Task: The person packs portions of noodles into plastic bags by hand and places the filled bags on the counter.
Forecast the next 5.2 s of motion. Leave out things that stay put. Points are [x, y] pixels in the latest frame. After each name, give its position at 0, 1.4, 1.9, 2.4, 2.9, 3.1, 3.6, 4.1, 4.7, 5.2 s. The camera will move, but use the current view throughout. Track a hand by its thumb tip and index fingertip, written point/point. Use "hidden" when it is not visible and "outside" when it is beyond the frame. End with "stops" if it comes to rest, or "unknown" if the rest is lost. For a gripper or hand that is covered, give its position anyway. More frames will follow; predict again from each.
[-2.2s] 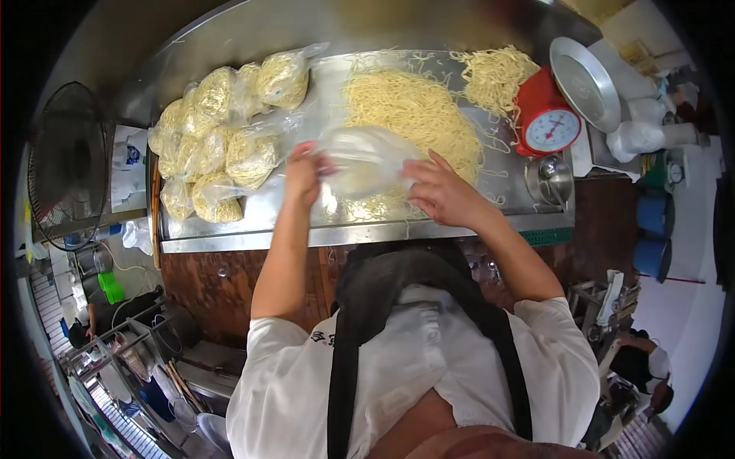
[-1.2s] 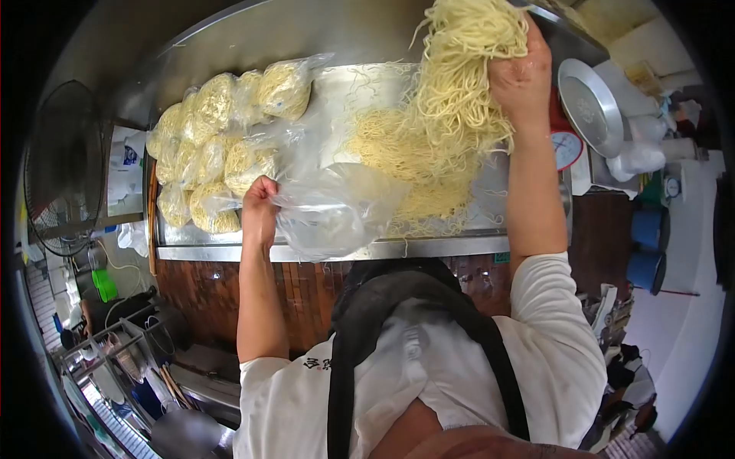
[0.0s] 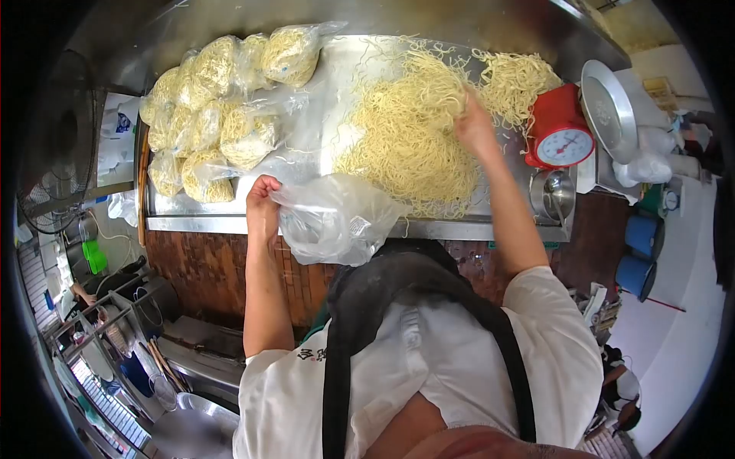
clear plastic bag: [335, 218] [363, 217] [361, 221] [379, 213] [447, 191] [425, 208] [402, 219] [413, 219] [382, 226] [396, 225]
left hand: [278, 188]/[278, 186] [297, 189]/[302, 188] [298, 177]/[310, 184] [346, 164]/[344, 160] [436, 144]/[432, 138] [401, 158]/[396, 168] [377, 172]/[373, 179] [384, 175]/[380, 187] [350, 202]/[350, 206] [362, 189]/[357, 178]
right hand: [463, 113]/[460, 91] [450, 118]/[453, 116] [441, 119]/[442, 104] [444, 107]/[449, 96] [496, 92]/[480, 85] [520, 81]/[499, 77] [456, 97]/[456, 75] [468, 126]/[454, 99] [514, 61]/[515, 57] [522, 31]/[540, 17]

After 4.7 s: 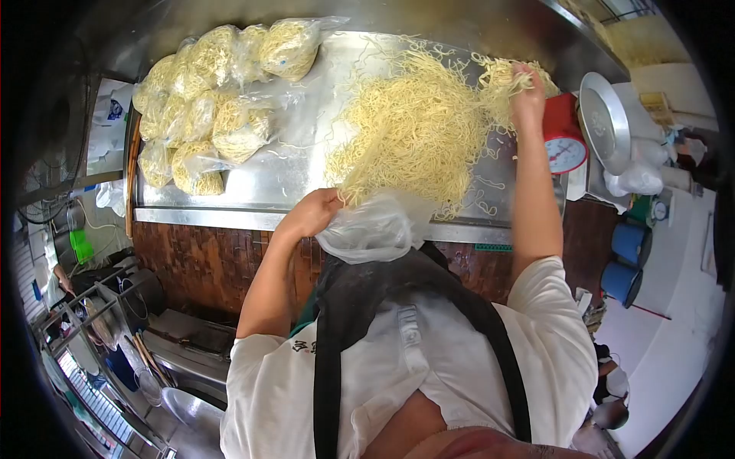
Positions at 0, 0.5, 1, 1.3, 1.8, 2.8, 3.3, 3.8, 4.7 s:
clear plastic bag: [374, 226] [390, 226] [363, 227] [364, 231] [363, 235] [493, 65] [342, 105] [341, 112] [344, 145]
large heap of yellow noodles: [411, 132] [411, 132] [411, 132] [411, 132] [400, 136] [440, 173] [411, 142] [416, 143] [408, 147]
left hand: [343, 201]/[343, 205] [357, 189]/[352, 177] [333, 211]/[327, 202] [334, 215]/[329, 205] [316, 216]/[311, 214] [430, 92]/[432, 71] [337, 140]/[335, 138] [354, 150]/[348, 148] [330, 147]/[336, 132]
right hand: [516, 69]/[516, 65] [525, 39]/[544, 27] [374, 99]/[380, 96] [411, 41]/[415, 40] [408, 141]/[399, 106] [450, 113]/[457, 66] [391, 145]/[386, 116] [383, 133]/[373, 113] [406, 151]/[407, 125]

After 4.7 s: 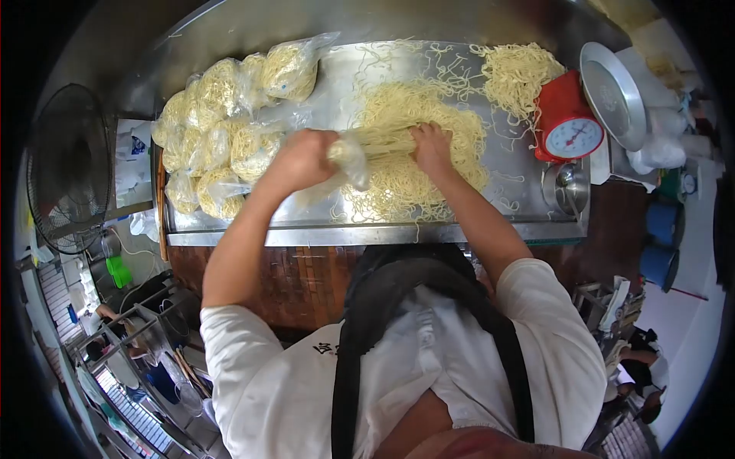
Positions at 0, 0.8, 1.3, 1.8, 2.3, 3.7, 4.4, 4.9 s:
clear plastic bag: [342, 161] [337, 162] [339, 184] [347, 193] [310, 220] [343, 161] [351, 157] [339, 168]
left hand: [329, 165]/[333, 149] [359, 194]/[340, 172] [371, 175]/[371, 175] [354, 187]/[351, 166] [301, 212]/[307, 186] [284, 147]/[300, 146] [333, 170]/[331, 161] [297, 157]/[312, 159]
right hand: [415, 155]/[412, 129] [397, 153]/[382, 143] [342, 166]/[336, 163] [387, 191]/[367, 162] [417, 119]/[412, 105] [396, 159]/[383, 135] [472, 69]/[475, 64] [368, 178]/[360, 161]

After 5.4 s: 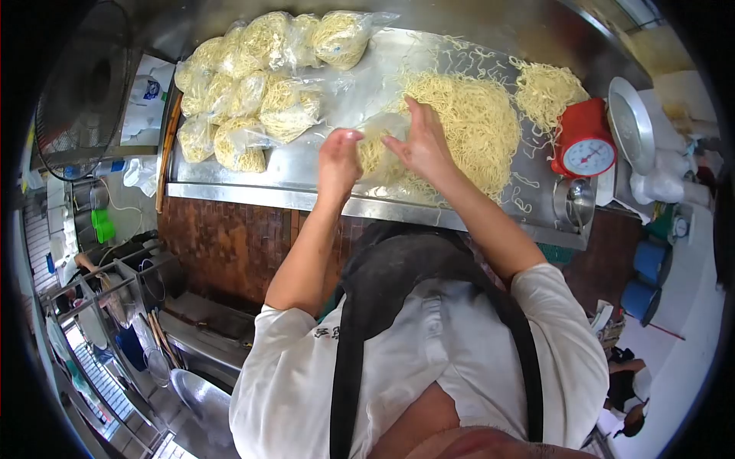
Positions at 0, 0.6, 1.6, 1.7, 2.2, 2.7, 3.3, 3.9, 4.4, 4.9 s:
clear plastic bag: [381, 149] [495, 115] [650, 143] [648, 144] [637, 131] [558, 168] [213, 17] [212, 61] stops
left hand: [349, 131]/[359, 138] [505, 61]/[506, 68] [696, 177]/[686, 166] [693, 174]/[684, 156] [685, 161]/[680, 160] [623, 120]/[615, 127] [196, 20]/[202, 21] [441, 90]/[432, 75] [557, 168]/[550, 156] [557, 177]/[549, 167]
right hand: [400, 130]/[401, 108] [609, 134]/[599, 119] [705, 188]/[711, 177] unknown

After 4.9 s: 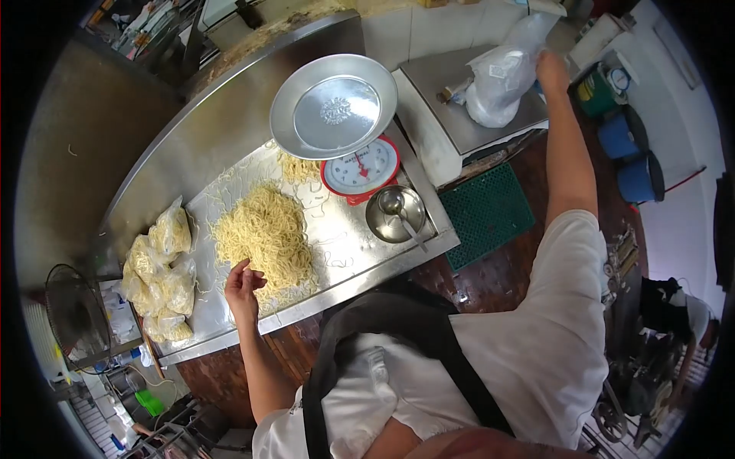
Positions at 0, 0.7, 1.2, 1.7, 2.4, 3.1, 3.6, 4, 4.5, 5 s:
clear plastic bag: hidden [519, 61] [344, 171] [235, 323] [189, 303] [159, 259] [190, 263] [195, 265] [211, 288] [185, 311]
large heap of yellow noodles: [264, 241] [264, 241] [264, 241] [264, 241] [234, 246] [193, 298] [236, 265] [218, 273] [218, 273] [229, 267]
left hand: [247, 270]/[248, 262] [259, 273]/[262, 268] [253, 257]/[274, 242] [222, 344]/[216, 326] [156, 297]/[160, 303] [178, 293]/[170, 287] [201, 288]/[199, 285] [209, 285]/[209, 285] [205, 280]/[199, 268] [176, 305]/[178, 292]
right hand: [541, 57]/[541, 54] [547, 34]/[552, 34] [404, 185]/[373, 166] [231, 275]/[235, 271] [218, 225]/[218, 201] [164, 264]/[164, 247] [227, 268]/[212, 256] [217, 274]/[209, 257] [225, 288]/[220, 279] [261, 272]/[253, 257]

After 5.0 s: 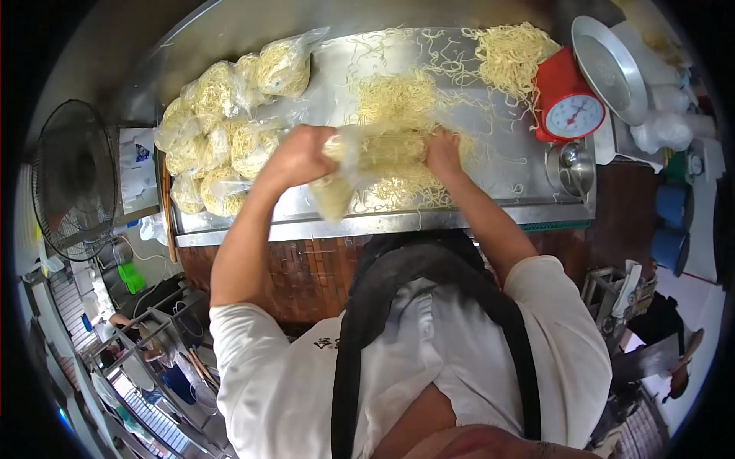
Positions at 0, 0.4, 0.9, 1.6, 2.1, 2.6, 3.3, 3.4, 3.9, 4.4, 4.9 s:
clear plastic bag: [340, 174] [308, 175] [334, 147] [367, 178] [341, 206] [333, 202] [321, 165] [321, 168] [342, 163] [346, 169] [501, 158]
large heap of yellow noodles: [402, 135] [420, 139] [428, 144] stops
left hand: [328, 162]/[335, 140] [301, 171]/[321, 155] [371, 173]/[363, 166] [371, 172]/[373, 144] [343, 197]/[332, 177] [333, 194]/[331, 175] [303, 168]/[306, 164] [303, 173]/[307, 168] [326, 171]/[317, 168] [315, 159]/[322, 163] [522, 39]/[522, 67]
right hand: [426, 158]/[423, 137] [495, 131]/[491, 123] [377, 161]/[375, 157] [393, 173]/[387, 154] [387, 147]/[382, 139] [453, 104]/[456, 101] [345, 178]/[337, 162] [322, 172]/[315, 160] [368, 155]/[380, 117] [373, 139]/[388, 115] [584, 105]/[570, 107]

